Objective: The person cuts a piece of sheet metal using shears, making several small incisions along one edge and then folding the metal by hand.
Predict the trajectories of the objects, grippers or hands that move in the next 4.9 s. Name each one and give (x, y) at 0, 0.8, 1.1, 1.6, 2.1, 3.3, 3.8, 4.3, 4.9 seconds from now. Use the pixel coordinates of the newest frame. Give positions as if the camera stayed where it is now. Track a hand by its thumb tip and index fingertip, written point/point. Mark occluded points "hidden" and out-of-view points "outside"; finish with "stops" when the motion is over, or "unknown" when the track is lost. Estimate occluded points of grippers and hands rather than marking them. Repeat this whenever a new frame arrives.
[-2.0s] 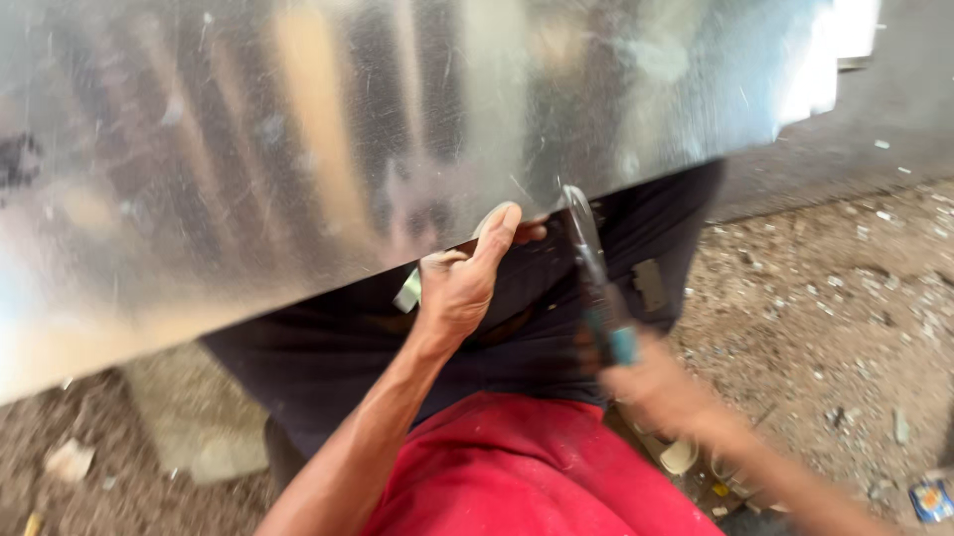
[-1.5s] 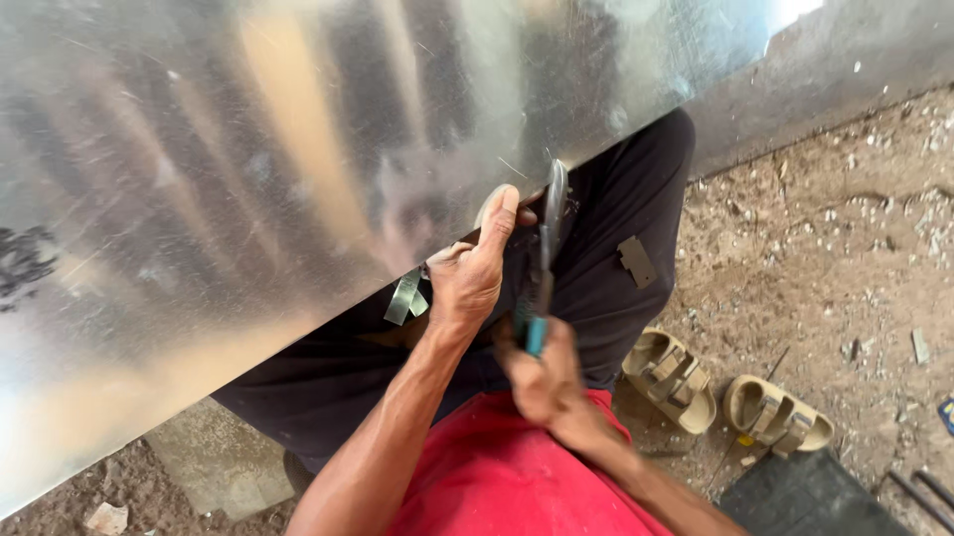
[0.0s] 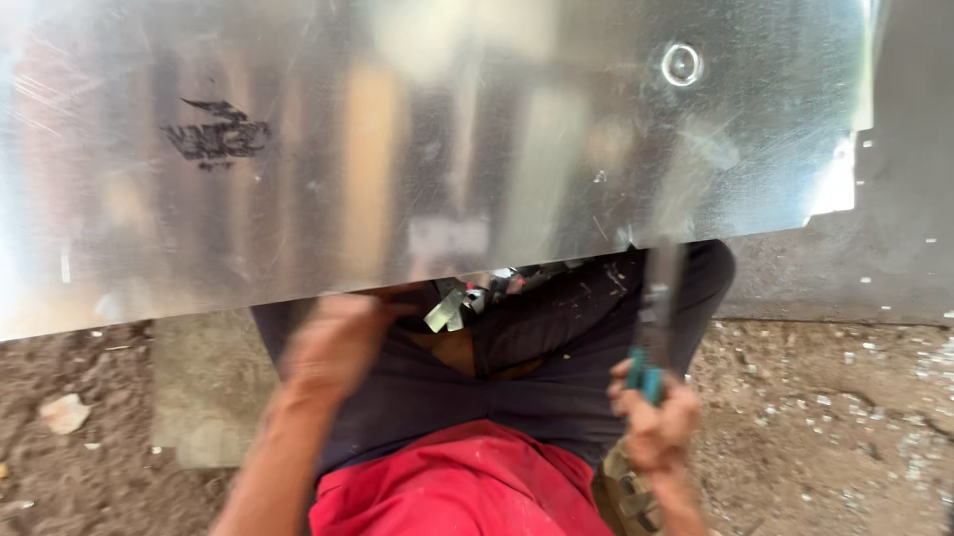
large shiny metal sheet: (432, 141) (352, 175) (304, 211) (302, 216) (317, 228) (322, 218) (425, 187) (417, 202) (410, 176)
teal-handled metal shears: (653, 328) (563, 355) (513, 311) (524, 287) (519, 322) (567, 457) stops
small dark notched marking gauge: (660, 357) (660, 357) (660, 357) (660, 357) (660, 357) (666, 364) (647, 299) (624, 298) (650, 279)
left hand: (354, 291)/(379, 275) (348, 287)/(357, 264) (374, 282)/(402, 273) (380, 284)/(394, 268) (490, 275)/(496, 253) (208, 383)/(205, 376) (506, 339)/(508, 360) (516, 339)/(521, 338) (524, 335)/(524, 333)
right hand: (629, 384)/(617, 367) (590, 414)/(574, 402) (553, 382)/(530, 360) (588, 319)/(583, 322) (508, 417)/(504, 410) (653, 366)/(674, 357) (660, 318)/(664, 305) (636, 321)/(631, 313) (665, 304)/(668, 283)

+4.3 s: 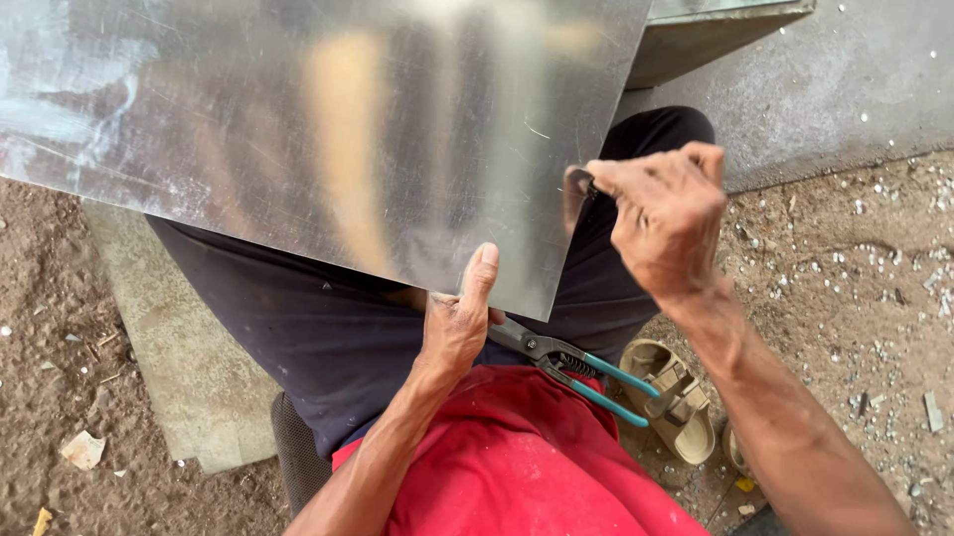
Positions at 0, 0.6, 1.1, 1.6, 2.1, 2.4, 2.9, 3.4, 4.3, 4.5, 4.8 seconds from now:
large shiny metal sheet: (343, 134) (328, 107) (321, 116) (433, 105) (514, 112) (508, 114) (468, 116) (301, 115) (271, 111) (278, 106) (281, 112)
teal-handled metal shears: (555, 359) (555, 359) (552, 355) (614, 382) (692, 317) (688, 310) (647, 342) (512, 322) (410, 306) (419, 307) (406, 302)
small dark notched marking gauge: (590, 185) (613, 157) (602, 221) (594, 263) stops
left hand: (486, 255)/(496, 255) (494, 249)/(499, 250) (486, 252)/(483, 255) (585, 236)/(584, 233) (649, 235)/(641, 226) (646, 231)/(619, 199) (642, 227)/(636, 223) (322, 295)/(328, 298) (323, 305)/(334, 312) (331, 308)/(341, 317) (337, 313)/(345, 319)
right hand: (605, 204)/(597, 197) (628, 174)/(629, 152) (587, 343)/(582, 326) (635, 415)/(635, 397) (676, 402)/(645, 379) (674, 390)/(652, 373) (635, 406)/(622, 396) (581, 378)/(543, 350) (486, 364)/(459, 328) (483, 360)/(477, 335) (479, 354)/(481, 338)

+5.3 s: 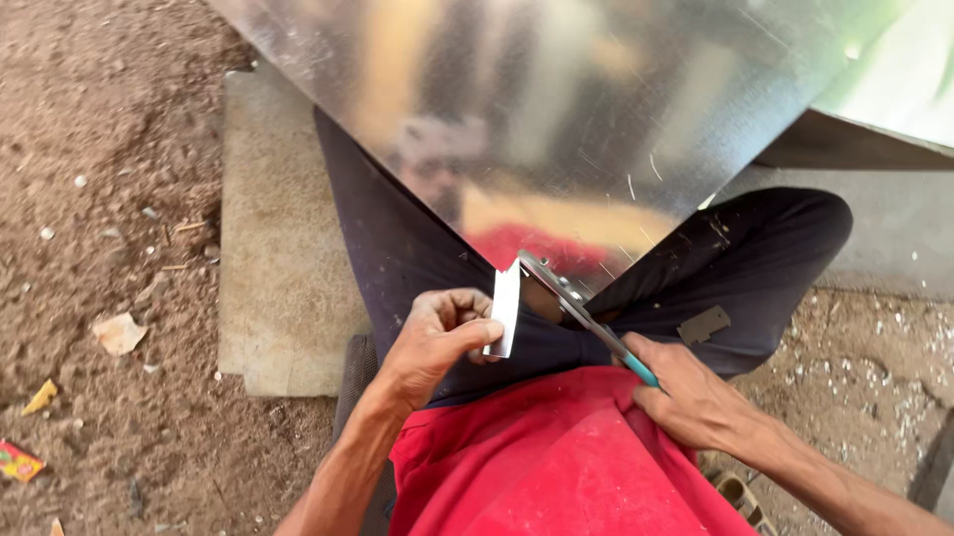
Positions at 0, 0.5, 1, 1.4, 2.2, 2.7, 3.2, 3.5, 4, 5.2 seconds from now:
large shiny metal sheet: (566, 112) (525, 126) (435, 136) (442, 146) (693, 166) (743, 180) (665, 163) (521, 147) (488, 108) (473, 123)
teal-handled metal shears: (586, 319) (660, 342) (538, 291) (537, 276) (747, 372) (748, 363) (736, 351) (635, 357) (622, 261) (559, 275)
small rectangular metal offcut: (504, 310) (486, 269) (521, 276) stops
left hand: (536, 328)/(527, 326) (549, 303)/(520, 327) (391, 305)/(396, 283) (392, 299)/(400, 284) (789, 293)/(783, 283) (820, 300)/(811, 283) (772, 295)/(757, 285) (557, 269)/(542, 275) (520, 256)/(496, 230) (501, 218)/(497, 210)
right hand: (646, 387)/(649, 372) (672, 386)/(656, 380) (603, 349)/(567, 328) (590, 313)/(593, 306) (732, 445)/(703, 391) (727, 417)/(710, 397) (716, 387)/(702, 375) (687, 391)/(679, 385) (670, 320)/(644, 299) (574, 348)/(562, 336)

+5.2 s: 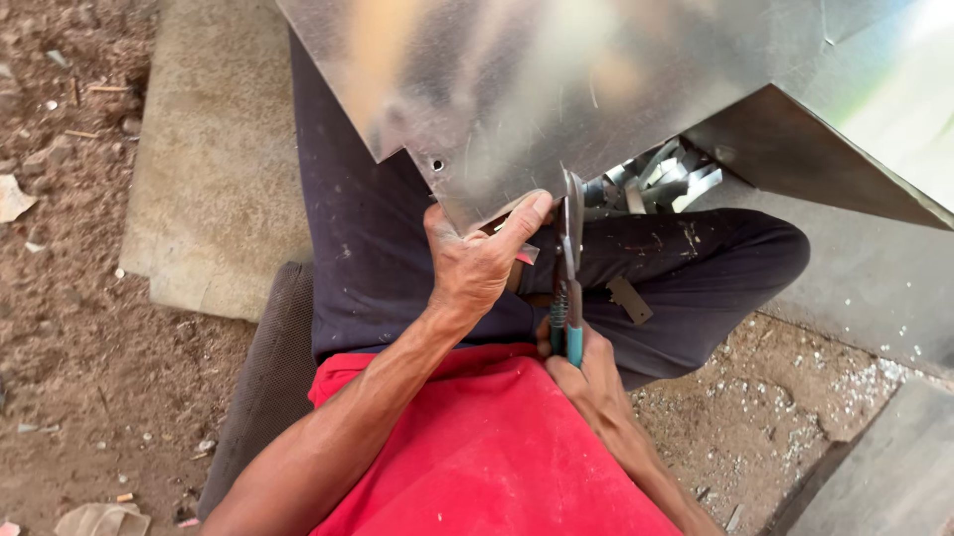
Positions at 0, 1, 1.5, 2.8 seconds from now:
large shiny metal sheet: (552, 82) (571, 80) (552, 90) (593, 29)
teal-handled metal shears: (568, 280) (611, 263) (560, 275) (590, 380)
left hand: (542, 203)/(539, 193) (529, 205)/(527, 197) (529, 207)/(527, 198) (581, 230)/(570, 219)
right hand: (558, 361)/(548, 343) (630, 341)/(620, 319) (559, 335)/(554, 330) (617, 453)/(619, 414)

